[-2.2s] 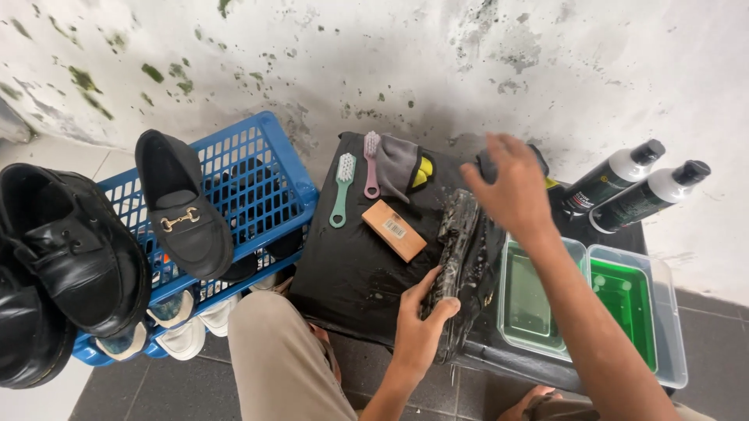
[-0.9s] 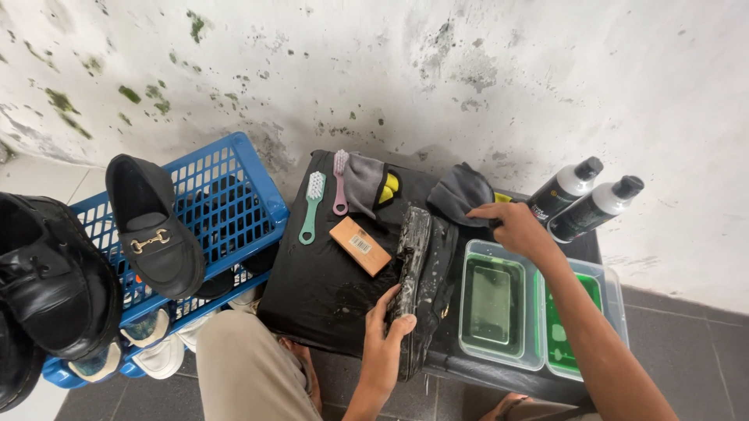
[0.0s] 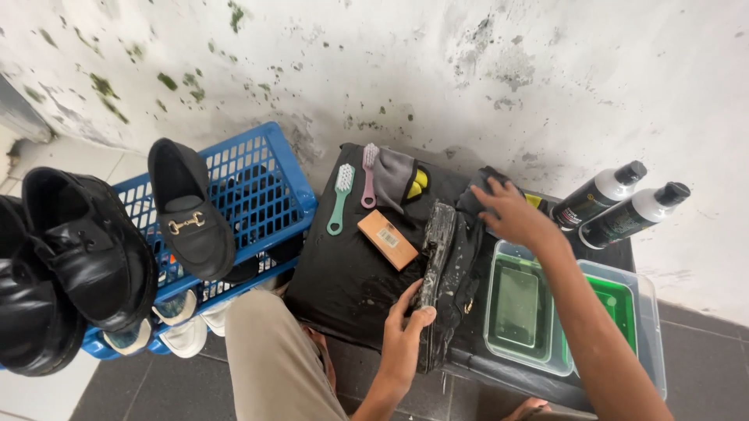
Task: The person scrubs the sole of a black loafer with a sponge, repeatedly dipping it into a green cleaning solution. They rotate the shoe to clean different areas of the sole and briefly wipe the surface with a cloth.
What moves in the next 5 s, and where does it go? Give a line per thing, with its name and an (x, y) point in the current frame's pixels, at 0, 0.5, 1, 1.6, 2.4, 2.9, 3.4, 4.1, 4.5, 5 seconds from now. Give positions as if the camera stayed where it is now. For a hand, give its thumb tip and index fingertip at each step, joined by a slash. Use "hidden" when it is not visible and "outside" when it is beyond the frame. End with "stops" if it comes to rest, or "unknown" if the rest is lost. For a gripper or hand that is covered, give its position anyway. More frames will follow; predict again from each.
soapy black loafer with gold buckle: (448, 282) (446, 280) (447, 281) (442, 281) (432, 271) (428, 270) (435, 276) (435, 264) (432, 268) (427, 264)
wooden block scrub brush: (387, 239) (387, 239) (387, 239) (372, 233) (470, 212) (486, 214) (476, 231) (425, 324) (431, 318) (431, 305)
dark grey and yellow cloth: (491, 196) (504, 195) (516, 206) stops
left hand: (428, 310)/(425, 285) (432, 312)/(422, 283) (436, 314)/(425, 283) (431, 308)/(421, 283) (401, 296)/(410, 266) (395, 292)/(406, 266) (412, 305)/(415, 268) (398, 291)/(407, 269) (395, 294)/(402, 262) (383, 286)/(410, 278)
right hand: (485, 216)/(473, 188) (519, 221)/(488, 191) (439, 203)/(434, 176) (388, 246)/(363, 209) (474, 224)/(466, 200) (488, 229)/(487, 202) (475, 254)/(471, 222) (429, 354)/(415, 326) (433, 347)/(422, 321) (433, 334)/(425, 305)

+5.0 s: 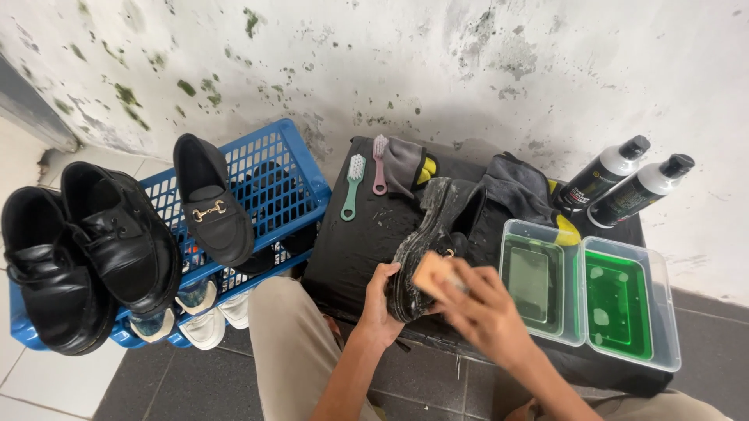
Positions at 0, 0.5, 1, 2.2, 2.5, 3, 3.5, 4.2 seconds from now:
soapy black loafer with gold buckle: (435, 243) (435, 242) (441, 247) (444, 249) stops
wooden block scrub brush: (440, 280) (438, 323) (454, 215) (457, 239) (473, 211) (448, 231) (473, 222) (467, 229)
left hand: (394, 265)/(420, 258) (418, 284)/(419, 276) (439, 311)/(424, 252) (433, 300)/(395, 246) (433, 306)/(400, 253) (425, 301)/(408, 259) stops
right hand: (444, 308)/(434, 278) (441, 342)/(434, 319) (454, 237)/(451, 211) (457, 255)/(452, 237) (470, 228)/(470, 208) (450, 249)/(444, 227) (473, 239)/(472, 221) (468, 249)/(465, 228)

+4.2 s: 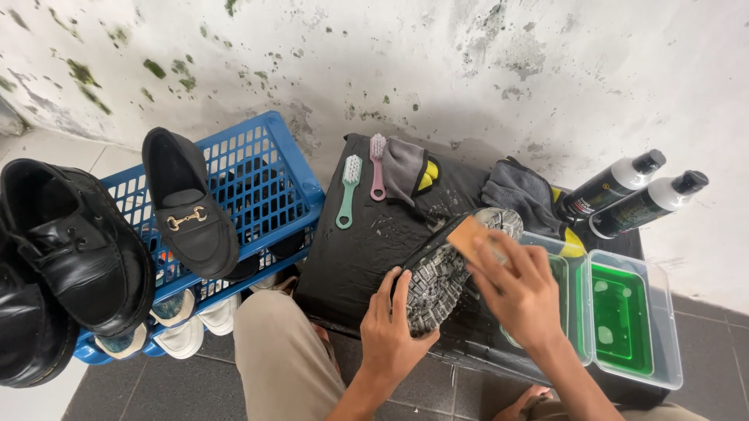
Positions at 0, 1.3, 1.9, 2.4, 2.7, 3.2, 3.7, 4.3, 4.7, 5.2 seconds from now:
soapy black loafer with gold buckle: (454, 268) (447, 263) (447, 267) (449, 268) (454, 260) (447, 264) (453, 261) (441, 258) (433, 258) (429, 248)
wooden block scrub brush: (476, 243) (494, 249) (501, 251) (504, 248) (471, 301) (497, 250) (535, 212) (472, 267) (495, 259) (476, 244)
left hand: (429, 323)/(407, 274) (426, 313)/(424, 283) (431, 316)/(404, 278) (431, 316)/(402, 282) (433, 315)/(403, 281) (431, 320)/(399, 285) (432, 314)/(412, 293) (408, 299)/(405, 302) (403, 293)/(398, 280) (397, 285)/(380, 261)
right hand: (476, 265)/(475, 242) (492, 271)/(497, 248) (499, 272)/(504, 249) (503, 264)/(504, 246) (475, 338)/(470, 303) (496, 275)/(500, 255) (528, 226)/(540, 204) (472, 290)/(471, 268) (490, 286)/(498, 257) (469, 270)/(475, 241)

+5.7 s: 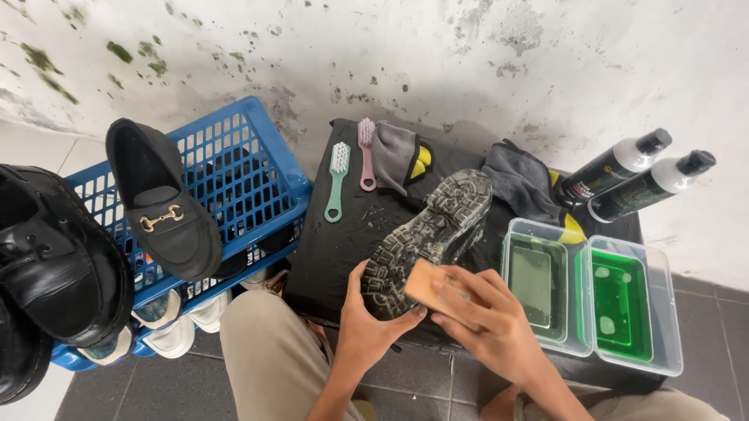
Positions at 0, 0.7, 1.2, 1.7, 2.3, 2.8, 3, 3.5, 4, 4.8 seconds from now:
soapy black loafer with gold buckle: (428, 243) (447, 241) (443, 244) (450, 245) (442, 248) (439, 244) (446, 235) (435, 247) stops
wooden block scrub brush: (435, 289) (442, 268) (444, 234) (487, 177) (440, 216) (414, 249) (398, 289) (407, 257) (435, 234) (475, 178)
left hand: (423, 314)/(377, 262) (414, 288)/(416, 275) (416, 290)/(401, 250) (419, 289)/(411, 256) (424, 308)/(398, 265) (431, 309)/(404, 268) (420, 311)/(409, 313) (426, 313)/(398, 272) (428, 309)/(401, 267) (430, 307)/(401, 266)
right hand: (439, 324)/(432, 289) (447, 304)/(441, 272) (449, 256)/(443, 232) (485, 196)/(488, 173) (446, 234)/(441, 205) (416, 269)/(410, 242) (405, 314)/(395, 282) (410, 276)/(400, 259) (440, 253)/(437, 248) (477, 201)/(478, 172)

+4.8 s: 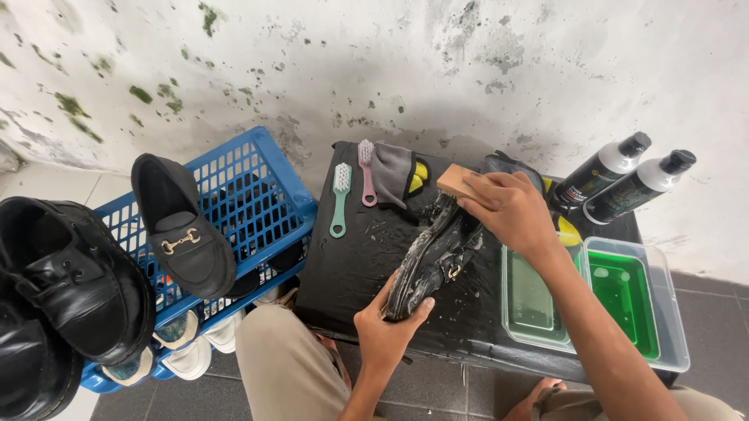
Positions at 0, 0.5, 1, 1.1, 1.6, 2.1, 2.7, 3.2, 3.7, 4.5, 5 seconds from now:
soapy black loafer with gold buckle: (434, 250) (434, 250) (435, 251) (436, 252) (436, 252) (449, 255) (446, 252) (443, 259) stops
wooden block scrub brush: (465, 185) (461, 183) (463, 178) (461, 180) (463, 177) (459, 183) (476, 183) (456, 205) (433, 240) (443, 231) (459, 211)
left hand: (429, 306)/(401, 270) (427, 306)/(399, 270) (424, 308)/(401, 272) (424, 310)/(399, 270) (424, 310)/(401, 273) (435, 302)/(411, 257) (435, 301)/(410, 263) stops
right hand: (468, 205)/(467, 179) (461, 202)/(462, 180) (464, 194)/(463, 174) (462, 196)/(461, 177) (466, 194)/(462, 173) (462, 203)/(459, 179) (480, 207)/(476, 180) (465, 226)/(457, 199) (439, 260)/(437, 234) (443, 250)/(445, 226) (457, 229)/(466, 207)

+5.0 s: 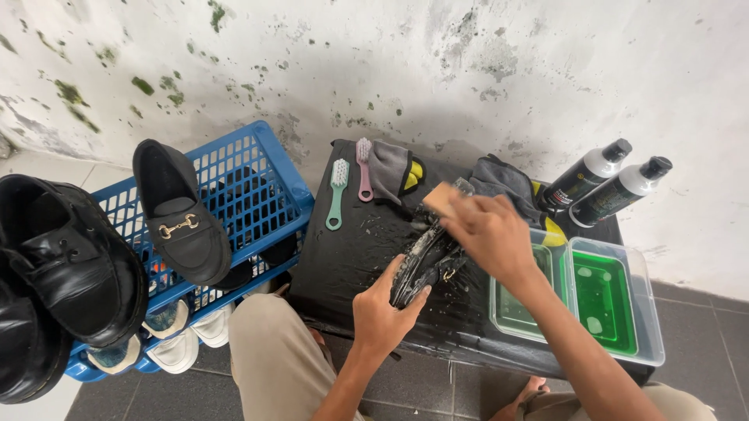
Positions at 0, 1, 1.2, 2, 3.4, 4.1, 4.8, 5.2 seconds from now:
wooden block scrub brush: (449, 205) (564, 247) (638, 261) (604, 295) (631, 284) (617, 285) (524, 265) (406, 273)
left hand: (423, 291)/(399, 257) (423, 291)/(397, 257) (423, 292)/(399, 259) (423, 293)/(399, 259) (415, 294)/(409, 262) (421, 312)/(412, 286) (422, 310)/(370, 267) (423, 308)/(368, 266)
right hand: (447, 222)/(456, 202) (573, 285)/(592, 222) (619, 283)/(664, 255) (589, 301)/(622, 291) (629, 298)/(655, 275) (615, 304)/(638, 272) (525, 292)/(528, 247) (419, 302)/(408, 265)

